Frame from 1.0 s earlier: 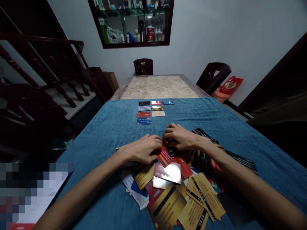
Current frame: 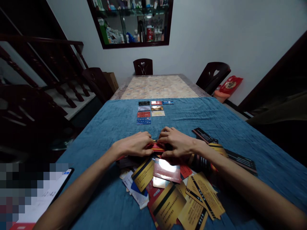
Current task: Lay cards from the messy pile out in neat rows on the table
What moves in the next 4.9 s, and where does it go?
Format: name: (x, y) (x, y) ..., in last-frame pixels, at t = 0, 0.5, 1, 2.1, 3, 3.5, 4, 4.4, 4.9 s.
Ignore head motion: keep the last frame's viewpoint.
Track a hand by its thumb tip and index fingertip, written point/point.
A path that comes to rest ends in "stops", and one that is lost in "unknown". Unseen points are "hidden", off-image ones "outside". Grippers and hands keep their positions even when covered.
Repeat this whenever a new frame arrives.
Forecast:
red card with white text: (157, 147) (155, 141) (154, 139) (154, 132) (157, 130) (159, 123) (160, 112) (159, 105) (157, 101)
left hand: (154, 152)/(150, 152) (151, 140)/(150, 145) (147, 138)/(151, 142) (146, 131)/(151, 131) (149, 132)/(155, 125) (151, 129)/(155, 119) (154, 118)/(156, 110) (153, 109)/(154, 104) (151, 105)/(152, 102)
right hand: (161, 158)/(158, 147) (163, 143)/(160, 144) (163, 140)/(159, 141) (161, 135)/(157, 125) (164, 134)/(159, 125) (165, 128)/(161, 118) (165, 118)/(161, 109) (164, 109)/(160, 102) (162, 104)/(159, 100)

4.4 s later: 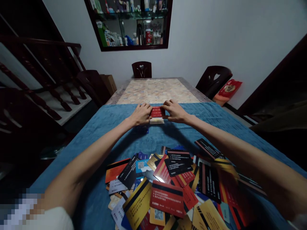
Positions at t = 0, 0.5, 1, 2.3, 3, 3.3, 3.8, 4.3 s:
red card with white text: (157, 112) (155, 107) stops
left hand: (151, 117)/(153, 111) (149, 111)/(151, 108) (150, 110)/(151, 109) (150, 111)/(152, 110) (151, 109)/(154, 107) (152, 112)/(156, 110) (154, 126)/(159, 124) (157, 143)/(161, 140)
right hand: (163, 117)/(159, 109) (161, 110)/(158, 105) (160, 110)/(158, 106) (159, 109)/(157, 108) (161, 109)/(158, 106) (163, 109)/(159, 107) (167, 122)/(163, 121) (167, 141)/(162, 140)

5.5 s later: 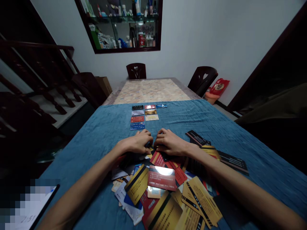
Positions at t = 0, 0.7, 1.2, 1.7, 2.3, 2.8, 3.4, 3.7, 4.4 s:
gold card with black stripe: (149, 153) (148, 148) (147, 138) (151, 136) (156, 131) (160, 130) (159, 130) stops
left hand: (150, 152)/(150, 148) (145, 138)/(145, 141) (144, 126)/(144, 128) (148, 126)/(148, 128) (151, 123)/(151, 126) (157, 143)/(156, 123) (157, 140)/(156, 129) (155, 139)/(155, 130) (153, 139)/(155, 130)
right hand: (156, 151)/(154, 148) (156, 148)/(154, 146) (151, 146)/(150, 135) (147, 146)/(148, 127) (157, 139)/(150, 123) (163, 137)/(156, 123) (158, 138)/(157, 124) (163, 137)/(157, 119) (166, 137)/(161, 127)

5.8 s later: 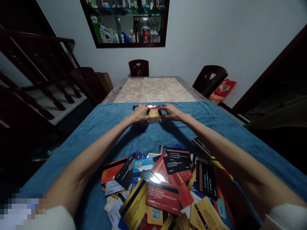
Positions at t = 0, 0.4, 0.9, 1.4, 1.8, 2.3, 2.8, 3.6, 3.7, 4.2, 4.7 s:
black card with white text: (201, 146) (201, 146) (201, 146) (201, 146) (201, 146) (201, 146) (201, 146) (201, 146) (201, 146) (208, 148) (206, 148)
left hand: (149, 117)/(149, 113) (148, 115)/(149, 113) (147, 116)/(149, 115) (146, 117)/(148, 117) (146, 116)/(149, 117) (147, 116)/(150, 116) (151, 117)/(153, 116) (179, 135)/(185, 132) (183, 137)/(190, 135) (194, 148)/(208, 143) (193, 146)/(200, 145)
right hand: (161, 117)/(158, 114) (160, 114)/(158, 112) (159, 115)/(158, 115) (159, 115)/(156, 114) (159, 114)/(156, 114) (166, 114)/(161, 113) (178, 116)/(175, 118) (208, 142)/(204, 140) (210, 144)/(206, 142) (211, 155)/(210, 146) (208, 155)/(208, 147)

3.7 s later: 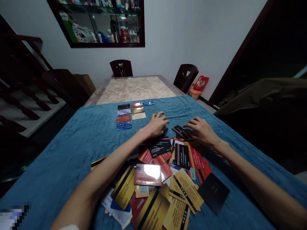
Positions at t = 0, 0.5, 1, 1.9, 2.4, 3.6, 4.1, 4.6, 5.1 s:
black card with white text: (181, 132) (184, 134) (182, 134) (181, 134) (182, 130) (181, 124) (177, 125) (169, 123) (160, 122)
left hand: (164, 128)/(169, 125) (174, 136)/(184, 130) (173, 134)/(179, 133) (179, 130)/(178, 134) (173, 126)/(179, 127) (172, 123)/(175, 125) (166, 125)/(172, 121) (160, 130)/(165, 118) (151, 126)/(155, 116)
right hand: (185, 130)/(183, 129) (186, 138)/(186, 132) (184, 139)/(184, 133) (187, 132)/(184, 133) (191, 129)/(185, 128) (191, 129)/(186, 120) (185, 130)/(181, 120) (177, 128)/(173, 118) (166, 127)/(162, 116)

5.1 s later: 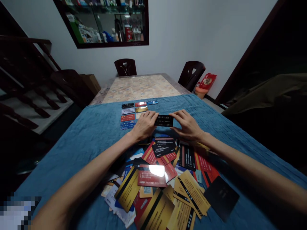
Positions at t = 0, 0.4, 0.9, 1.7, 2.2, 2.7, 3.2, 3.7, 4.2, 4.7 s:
black card with white text: (164, 121) (154, 116) (141, 110) (129, 104) (128, 105) stops
left hand: (155, 125)/(159, 115) (147, 122)/(150, 112) (134, 116)/(137, 107) (125, 109)/(126, 104) (123, 108)/(125, 106) (123, 110)/(126, 108) (123, 110)/(126, 109) (122, 109)/(126, 108) (120, 110)/(123, 105) (124, 116)/(126, 112)
right hand: (171, 126)/(166, 115) (159, 122)/(155, 111) (148, 114)/(143, 106) (136, 107)/(132, 102) (134, 106)/(132, 103) (134, 107)/(132, 105) (135, 108)/(132, 106) (135, 108)/(132, 106) (136, 106)/(133, 106) (140, 115)/(138, 116)

